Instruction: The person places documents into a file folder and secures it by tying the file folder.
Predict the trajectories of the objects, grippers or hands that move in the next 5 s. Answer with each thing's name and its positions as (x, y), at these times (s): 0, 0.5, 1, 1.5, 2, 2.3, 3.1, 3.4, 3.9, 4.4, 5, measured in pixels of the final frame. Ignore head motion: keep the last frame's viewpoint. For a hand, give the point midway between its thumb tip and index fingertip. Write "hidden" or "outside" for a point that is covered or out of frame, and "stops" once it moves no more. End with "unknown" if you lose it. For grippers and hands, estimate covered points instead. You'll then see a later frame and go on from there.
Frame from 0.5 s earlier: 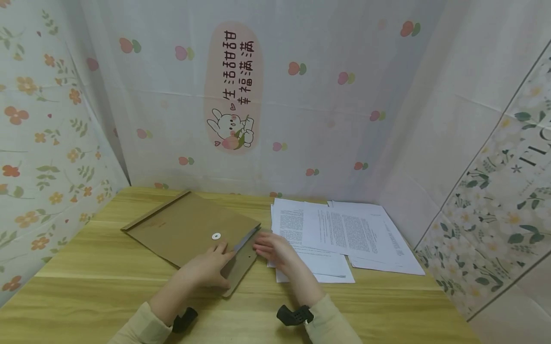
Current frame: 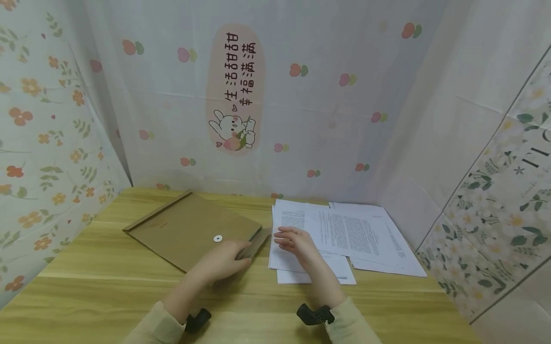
left hand: (254, 252) (280, 232) (295, 230) (304, 229) (304, 228) (303, 227) (303, 229) (307, 233) (310, 236) (313, 241) (309, 243)
right hand: (283, 232) (320, 219) (356, 215) (388, 223) (394, 234) (391, 238) unknown

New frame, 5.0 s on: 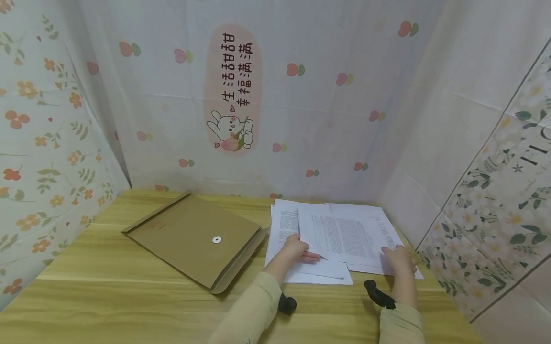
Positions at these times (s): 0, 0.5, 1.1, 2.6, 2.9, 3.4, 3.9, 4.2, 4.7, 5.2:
printed white document: (345, 236) (343, 234) (342, 227) (320, 212) (312, 218) (300, 229) (288, 211) (282, 205) (269, 193) (273, 192)
left hand: (308, 243) (306, 240) (305, 231) (275, 226) (268, 226) (261, 235) (259, 233) (260, 232) stops
right hand: (395, 249) (397, 252) (391, 243) (378, 219) (371, 220) (361, 218) (335, 219) (318, 223) (292, 235) (297, 236)

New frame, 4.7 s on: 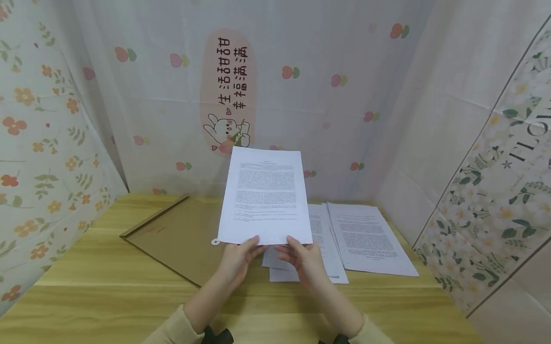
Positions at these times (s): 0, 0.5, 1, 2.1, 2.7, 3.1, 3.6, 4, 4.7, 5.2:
printed white document: (266, 194) (270, 193) (267, 197) (274, 227) (275, 225) (284, 230) (296, 243) (302, 253) (306, 261) (294, 252)
left hand: (260, 233) (261, 230) (248, 221) (220, 224) (220, 227) (227, 232) (232, 255) (229, 263) (224, 267) (233, 271)
right hand: (289, 235) (294, 236) (306, 230) (331, 229) (331, 234) (340, 239) (347, 246) (349, 253) (353, 258) (344, 256)

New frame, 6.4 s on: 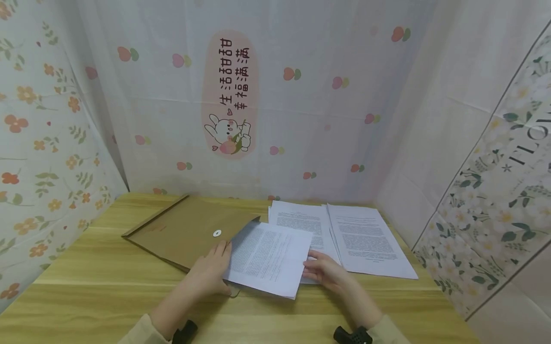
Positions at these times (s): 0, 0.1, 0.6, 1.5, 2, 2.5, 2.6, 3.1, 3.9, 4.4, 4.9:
printed white document: (262, 256) (259, 255) (255, 255) (248, 250) (244, 245) (243, 241) (243, 241) (242, 241) hidden hidden hidden
left hand: (234, 270) (234, 270) (234, 269) (235, 269) (235, 269) (235, 270) (235, 270) (235, 270) (240, 277) (257, 261) (276, 253)
right hand: (304, 260) (301, 259) (284, 257) (262, 250) (254, 247) (247, 246) (246, 246) (245, 246) (257, 248) (279, 240) (310, 235)

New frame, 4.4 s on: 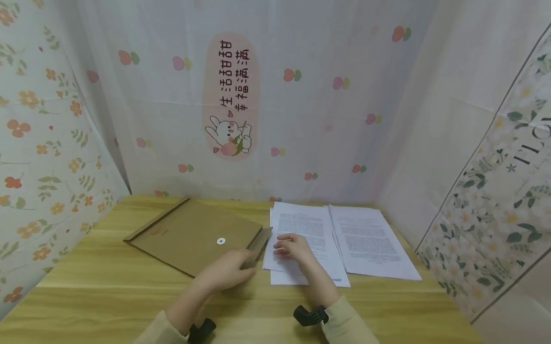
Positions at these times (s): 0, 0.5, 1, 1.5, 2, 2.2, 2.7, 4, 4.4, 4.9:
printed white document: (304, 236) (304, 236) (304, 236) (302, 239) (302, 240) (303, 240) (306, 230) (265, 218) (253, 207) (258, 211)
left hand: (259, 263) (278, 255) (281, 251) (284, 244) (277, 251) (277, 253) (276, 243) (248, 216) (236, 211) (226, 214)
right hand: (281, 242) (311, 237) (327, 241) (332, 239) (341, 238) (340, 240) (339, 238) (319, 236) (305, 238) (306, 241)

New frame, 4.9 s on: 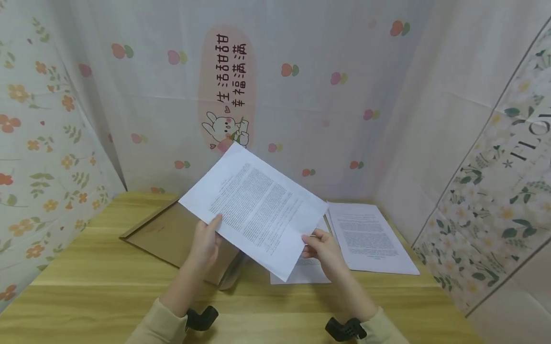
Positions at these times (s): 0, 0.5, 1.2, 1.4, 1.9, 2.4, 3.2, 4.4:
printed white document: (256, 208) (275, 218) (294, 225) (297, 230) (302, 242) (305, 248) (298, 247) (270, 249)
left hand: (223, 211) (221, 226) (229, 254) (230, 260) (227, 264) (227, 265) (233, 264) (234, 262)
right hand: (304, 238) (329, 237) (345, 238) (347, 242) (351, 249) (354, 254) (347, 253) (313, 257)

